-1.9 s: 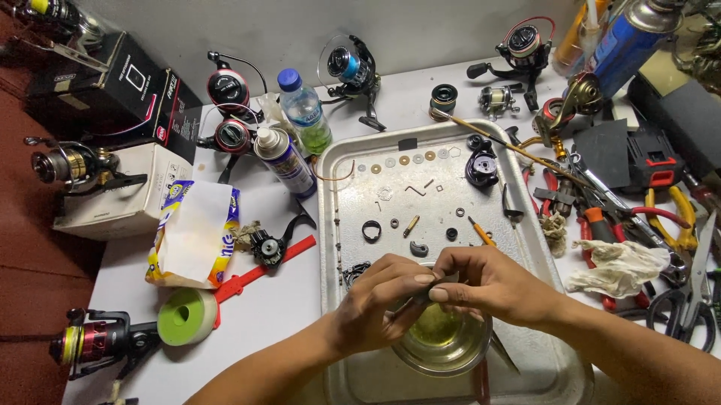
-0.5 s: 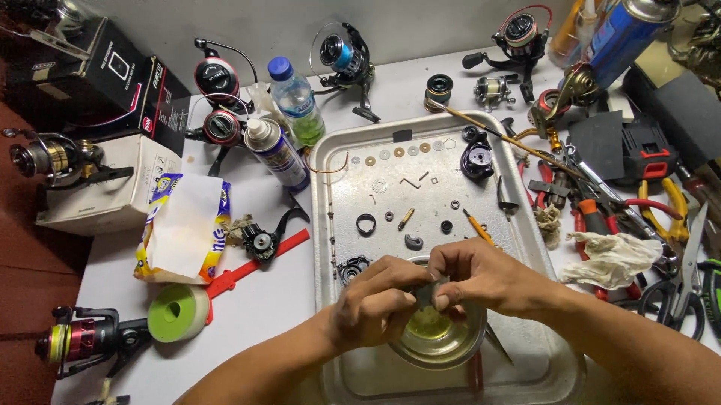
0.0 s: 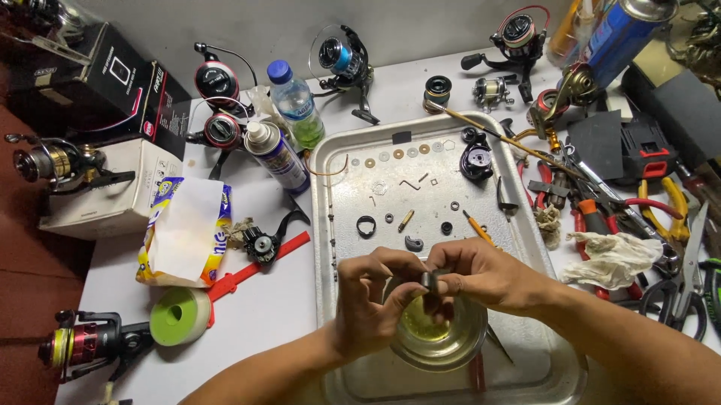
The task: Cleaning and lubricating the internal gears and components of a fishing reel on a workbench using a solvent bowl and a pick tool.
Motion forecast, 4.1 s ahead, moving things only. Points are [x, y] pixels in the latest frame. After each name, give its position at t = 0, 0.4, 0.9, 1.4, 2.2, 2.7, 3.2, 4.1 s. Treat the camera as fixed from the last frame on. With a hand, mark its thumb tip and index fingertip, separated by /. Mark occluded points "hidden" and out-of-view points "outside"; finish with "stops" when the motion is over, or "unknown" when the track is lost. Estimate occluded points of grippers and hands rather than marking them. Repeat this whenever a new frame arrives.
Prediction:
dark gray sandpaper strip: [431, 282] [441, 252] [449, 231] [428, 268] [429, 265] [427, 265] [423, 259] [418, 261]
left hand: [418, 287]/[384, 278] [406, 262]/[417, 251] [409, 262]/[404, 252] [417, 265]/[417, 258] [422, 284]/[419, 275] [423, 285]/[416, 278] [439, 295]/[430, 288] [433, 294]/[431, 287]
right hand: [433, 288]/[427, 294] [452, 253]/[438, 254] [462, 239]/[456, 234] [431, 277]/[435, 269] [433, 270]/[439, 287] [434, 273]/[430, 282] [434, 272]/[439, 287] [433, 272]/[449, 289]

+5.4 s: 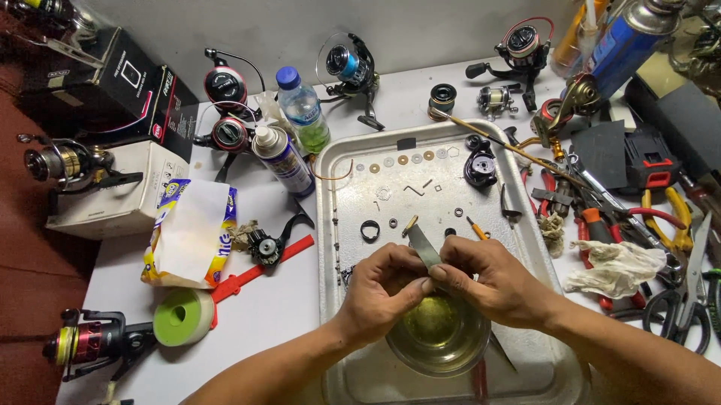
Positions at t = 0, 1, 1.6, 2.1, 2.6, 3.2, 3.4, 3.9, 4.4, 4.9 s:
dark gray sandpaper strip: [425, 250] [425, 251] [438, 248] [424, 255] [430, 254] [430, 259] [424, 253] [430, 262] [422, 270] [427, 275]
right hand: [434, 270]/[451, 284] [435, 274]/[450, 290] [446, 270]/[460, 288] [436, 272]/[453, 290] [437, 272]/[452, 289] [439, 275]/[452, 293] [437, 268]/[452, 290] [445, 270]/[458, 295] [435, 277]/[464, 300] [438, 281]/[447, 315]

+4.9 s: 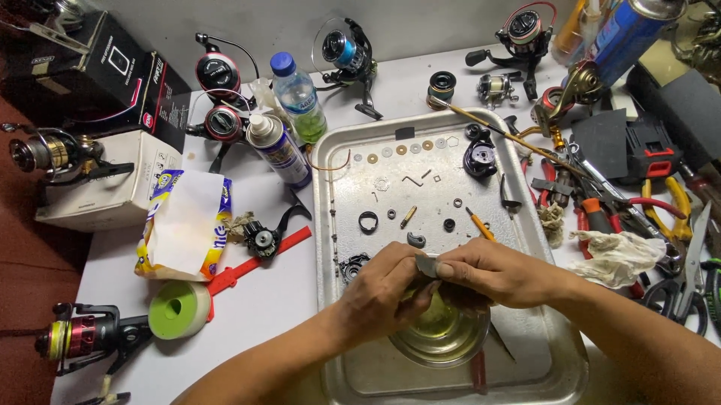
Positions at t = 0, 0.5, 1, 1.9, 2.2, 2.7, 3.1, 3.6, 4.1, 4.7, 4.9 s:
dark gray sandpaper strip: [427, 266] [431, 266] [426, 264] [420, 263] [425, 265] [425, 289] [428, 281] [430, 269] [425, 269] [429, 252] [432, 255]
left hand: [432, 284]/[429, 267] [433, 287]/[425, 279] [432, 288]/[427, 278] [428, 277]/[430, 274] [433, 284]/[423, 276] [438, 300]/[436, 283] [436, 299]/[432, 287] [433, 289]/[442, 280] [434, 290]/[436, 282] [427, 279]/[426, 287] [425, 277]/[424, 289]
right hand: [438, 272]/[447, 305] [441, 276]/[448, 313] [434, 274]/[428, 316] [429, 263]/[451, 293] [429, 270]/[444, 299] [434, 291]/[470, 304] [439, 286]/[468, 310] [436, 279]/[465, 301] [434, 276]/[440, 317] [437, 267]/[447, 305] [439, 275]/[449, 304]

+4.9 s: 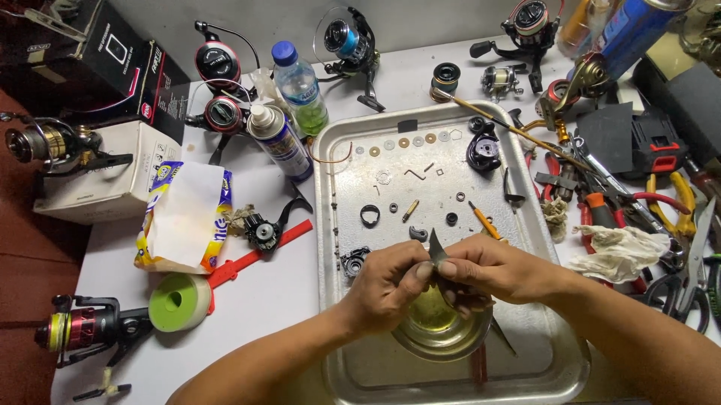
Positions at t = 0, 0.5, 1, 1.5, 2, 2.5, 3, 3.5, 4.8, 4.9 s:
dark gray sandpaper strip: [436, 250] [435, 287] [434, 309] [432, 314] [432, 313] [431, 300] [434, 301] [430, 285] [433, 261] [435, 265]
left hand: [429, 272]/[428, 284] [436, 276]/[425, 293] [443, 293]/[425, 307] [443, 301]/[424, 313] [441, 302]/[424, 312] [434, 289]/[414, 301] [438, 281]/[434, 288] [428, 281]/[436, 276] [430, 278]/[429, 258] [432, 281]/[431, 258]
right hand: [443, 270]/[453, 299] [437, 291]/[463, 286] [435, 303]/[460, 291] [439, 306]/[457, 298] [438, 307]/[457, 295] [436, 294]/[450, 287] [434, 293]/[454, 281] [445, 282]/[451, 289] [449, 261]/[456, 289] [445, 263]/[458, 289]

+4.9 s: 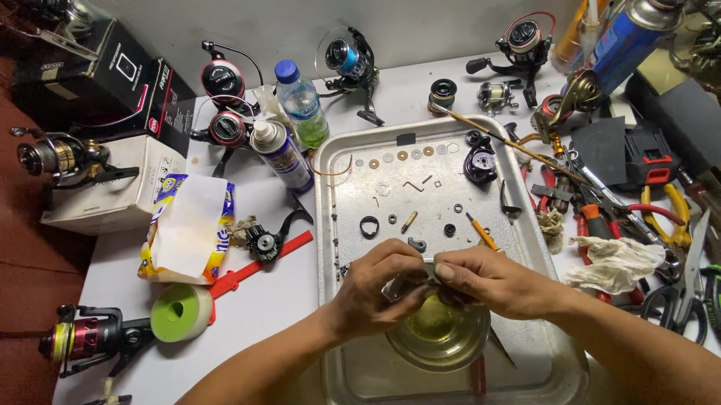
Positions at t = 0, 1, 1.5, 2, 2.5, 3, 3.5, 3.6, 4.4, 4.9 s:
dark gray sandpaper strip: [433, 272] [433, 288] [448, 285] [444, 308] [443, 309] [449, 305] [434, 326] [433, 326] [433, 318] [434, 290]
small metal pinion gear: hidden hidden [434, 274] [451, 302] [450, 302] [449, 311] hidden hidden hidden [429, 270]
left hand: [430, 288]/[428, 265] [431, 291]/[437, 281] [428, 279]/[429, 268] [440, 308]/[445, 301] [432, 305]/[441, 300] [442, 315]/[448, 310] [440, 308]/[437, 306] [442, 310]/[434, 308] [438, 313]/[435, 306] [425, 273]/[427, 254]
right hand: [442, 271]/[455, 296] [438, 290]/[472, 291] [454, 282]/[465, 289] [445, 336]/[469, 304] [443, 337]/[476, 300] [449, 342]/[481, 301] [436, 334]/[473, 296] [435, 334]/[460, 299] [433, 305]/[459, 296] [438, 281]/[437, 264]

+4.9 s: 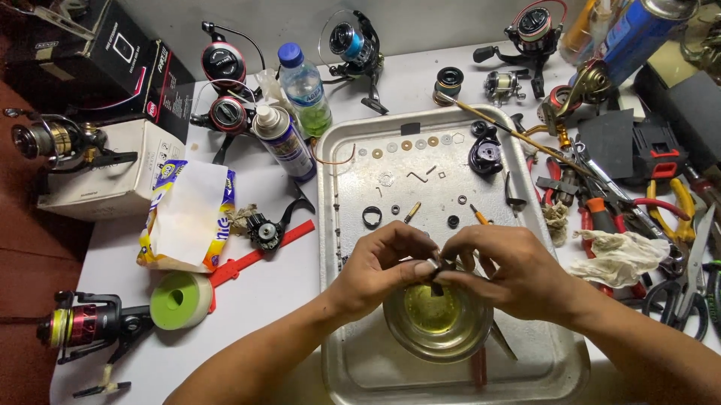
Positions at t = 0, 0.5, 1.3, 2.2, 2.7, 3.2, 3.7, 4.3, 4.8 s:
dark gray sandpaper strip: [438, 282] [453, 271] [449, 258] [446, 288] [448, 295] hidden hidden hidden [449, 275]
small metal pinion gear: [434, 262] [428, 259] [440, 253] [439, 287] [442, 294] [448, 306] [448, 304] [448, 302] [435, 281]
left hand: [429, 265]/[432, 246] [418, 253]/[426, 247] [434, 255]/[436, 238] [439, 286]/[438, 275] [443, 298]/[450, 289] [447, 305]/[452, 300] [447, 302]/[452, 300] [444, 302]/[447, 298] [431, 277]/[436, 269]
right hand: [443, 274]/[442, 257] [459, 261]/[458, 230] [460, 257]/[446, 236] [453, 290]/[449, 280] [452, 302]/[455, 289] [449, 314]/[455, 294] [446, 319]/[454, 300] [453, 307]/[463, 287] [464, 273]/[459, 270]

